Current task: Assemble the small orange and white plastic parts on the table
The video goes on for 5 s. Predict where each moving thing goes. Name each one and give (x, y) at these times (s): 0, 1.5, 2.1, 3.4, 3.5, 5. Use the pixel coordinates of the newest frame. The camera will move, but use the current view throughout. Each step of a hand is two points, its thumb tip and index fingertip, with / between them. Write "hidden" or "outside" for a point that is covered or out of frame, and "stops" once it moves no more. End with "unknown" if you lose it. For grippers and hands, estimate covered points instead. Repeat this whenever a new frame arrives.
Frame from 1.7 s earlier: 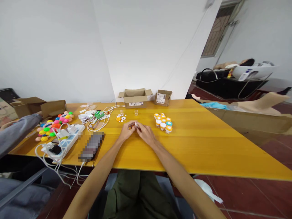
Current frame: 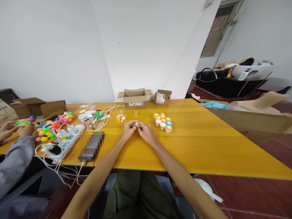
right hand: (137, 128)/(133, 124) (136, 124)/(135, 124) (137, 121)/(136, 127) (138, 121)/(139, 128) (138, 120)/(139, 128) (140, 118)/(140, 124)

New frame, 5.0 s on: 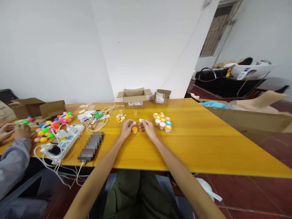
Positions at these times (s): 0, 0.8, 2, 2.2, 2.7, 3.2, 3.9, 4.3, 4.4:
right hand: (140, 117)/(140, 124) (139, 120)/(139, 124) (136, 123)/(135, 125) (137, 123)/(135, 126) (137, 122)/(136, 127) (137, 122)/(138, 129) stops

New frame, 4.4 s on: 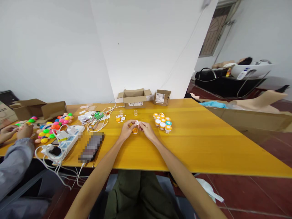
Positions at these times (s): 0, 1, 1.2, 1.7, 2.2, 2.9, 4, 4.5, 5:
left hand: (138, 124)/(138, 122) (133, 126)/(133, 124) (133, 126)/(133, 125) (132, 125)/(134, 125) (131, 123)/(133, 124) (135, 124)/(136, 126) stops
right hand: (137, 120)/(138, 129) (139, 127)/(138, 127) (140, 127)/(138, 126) (138, 126)/(137, 126) (133, 133)/(132, 130) (134, 131)/(133, 129) stops

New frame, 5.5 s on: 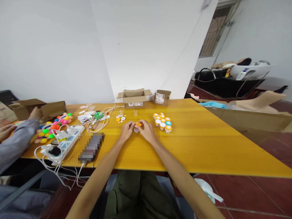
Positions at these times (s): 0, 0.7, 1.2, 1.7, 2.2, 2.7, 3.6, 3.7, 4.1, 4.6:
small white plastic wheel: hidden (138, 125) (138, 125) (137, 123) (136, 120) (135, 118) stops
orange plastic cap: (139, 125) (142, 127) (141, 126) hidden hidden hidden (139, 118) stops
right hand: (136, 126)/(136, 125) (142, 127)/(139, 127) (141, 127)/(138, 126) (138, 127)/(133, 122) (137, 125)/(133, 125) (135, 119)/(133, 120) (135, 132)/(134, 128) (135, 133)/(134, 129) (136, 132)/(135, 131) (137, 132)/(136, 130)

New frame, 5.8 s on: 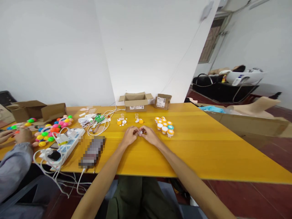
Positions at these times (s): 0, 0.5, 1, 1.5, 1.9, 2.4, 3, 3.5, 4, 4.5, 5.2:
left hand: (137, 133)/(140, 134) (137, 133)/(140, 134) (137, 133)/(140, 134) (138, 134)/(140, 134) (139, 133)/(139, 134) (140, 133)/(139, 135) (136, 128)/(135, 129) (135, 129)/(136, 129) (131, 132)/(136, 132) (132, 132)/(139, 130) (133, 133)/(139, 127)
right hand: (139, 135)/(138, 132) (138, 135)/(138, 132) (139, 135)/(138, 132) (138, 135)/(138, 133) (139, 136)/(137, 133) (138, 136)/(138, 133) (137, 137)/(138, 133) (137, 136)/(137, 135) (142, 134)/(138, 133) (144, 132)/(140, 131) (144, 133)/(139, 132)

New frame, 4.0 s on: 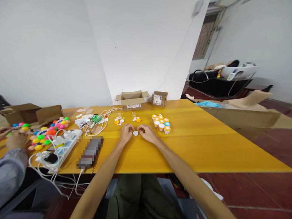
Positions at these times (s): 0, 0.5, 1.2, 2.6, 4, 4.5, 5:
left hand: (129, 131)/(134, 130) (130, 131)/(137, 128) (131, 132)/(137, 126) (132, 130)/(136, 127) (138, 133)/(138, 132) stops

